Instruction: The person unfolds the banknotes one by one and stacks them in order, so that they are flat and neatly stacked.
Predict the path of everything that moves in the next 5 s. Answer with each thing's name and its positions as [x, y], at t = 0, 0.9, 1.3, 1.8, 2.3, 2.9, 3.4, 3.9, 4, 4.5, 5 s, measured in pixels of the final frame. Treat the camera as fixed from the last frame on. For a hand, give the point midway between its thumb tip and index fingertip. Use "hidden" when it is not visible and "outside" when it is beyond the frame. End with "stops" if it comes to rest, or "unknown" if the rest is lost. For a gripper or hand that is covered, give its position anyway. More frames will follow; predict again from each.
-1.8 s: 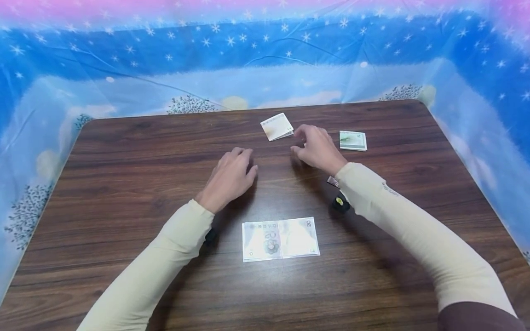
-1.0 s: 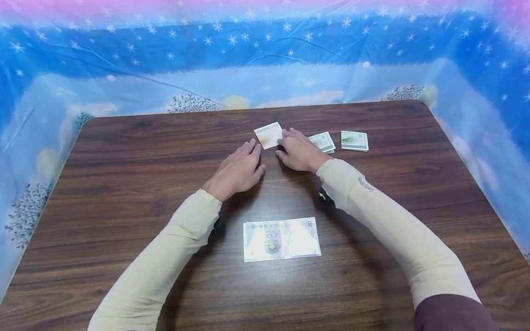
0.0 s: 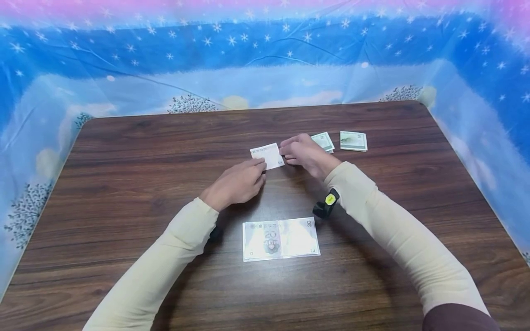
pale pink 20 banknote: [268, 155] [269, 168] [269, 176] [271, 182] [274, 184] [279, 194] [279, 202] [282, 227] [283, 232] [282, 239] [281, 239]
left hand: [261, 172] [264, 171] [268, 171] [269, 179] [265, 182] [249, 188] [246, 197] [250, 220] [250, 223] [250, 230] [250, 221]
right hand: [275, 150] [273, 161] [268, 170] [269, 176] [273, 182] [293, 185] [296, 194] [301, 217] [301, 221] [299, 226] [307, 209]

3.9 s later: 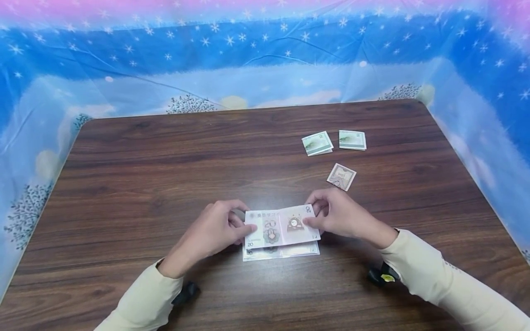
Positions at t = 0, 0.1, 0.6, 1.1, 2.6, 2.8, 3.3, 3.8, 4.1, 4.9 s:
pale pink 20 banknote: [281, 226] [282, 231] [281, 238] stops
green 2 banknote: [317, 143] [317, 143] [317, 143] [317, 143] [305, 150] [302, 152] [298, 155] [297, 156] [293, 159] [276, 180]
left hand: [249, 219] [249, 223] [249, 230] [249, 220] [247, 209] [246, 209] [246, 208] [247, 201] [252, 194] [269, 183]
right hand: [300, 217] [299, 220] [298, 226] [306, 208] [306, 152] [303, 156] [301, 156] [299, 154] [296, 157] [272, 186]

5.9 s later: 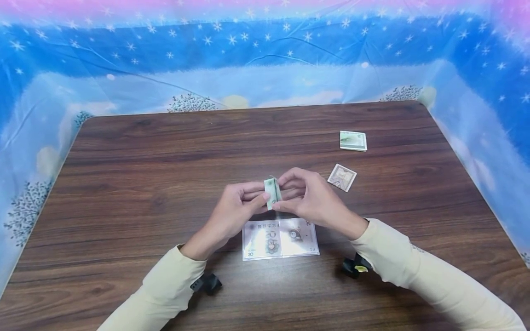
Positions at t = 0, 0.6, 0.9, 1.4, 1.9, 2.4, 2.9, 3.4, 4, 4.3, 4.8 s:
green 2 banknote: [272, 193] [277, 202] [278, 203] [281, 221] [282, 236] stops
left hand: [267, 190] [251, 199] [249, 200] [252, 216] [256, 230] [255, 227] [246, 210] stops
right hand: [270, 196] [292, 194] [295, 195] [299, 213] [297, 227] [298, 223] [337, 165] [353, 142] [346, 143] stops

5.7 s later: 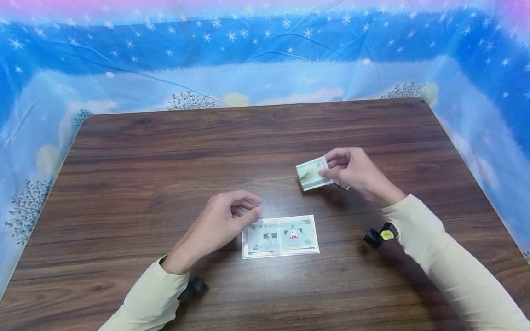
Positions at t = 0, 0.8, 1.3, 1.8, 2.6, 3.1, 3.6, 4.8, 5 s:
green 2 banknote: [314, 174] [280, 203] [274, 204] [273, 203] [277, 207] [281, 218] [281, 235] stops
left hand: [258, 206] [273, 199] [271, 198] [269, 198] [260, 200] [250, 210] [254, 225] [248, 214] [246, 214]
right hand: [314, 170] [273, 203] [268, 208] [269, 207] [287, 200] [299, 206] [295, 221] [333, 176] [337, 174]

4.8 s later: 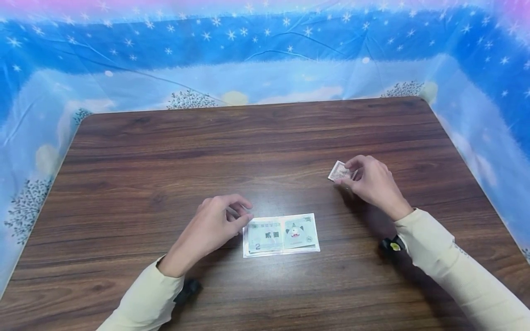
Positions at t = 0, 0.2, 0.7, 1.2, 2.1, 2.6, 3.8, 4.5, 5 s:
small brown banknote: [340, 173] [342, 174] [341, 175] [342, 176] [316, 188] [291, 211] [278, 217] [281, 221] [282, 231]
left hand: [248, 212] [246, 212] [244, 213] [244, 212] [260, 213] [277, 213] [272, 208] [256, 214] [259, 224]
right hand: [333, 175] [337, 173] [336, 176] [339, 175] [313, 184] [287, 208] [274, 216] [294, 211] [294, 219]

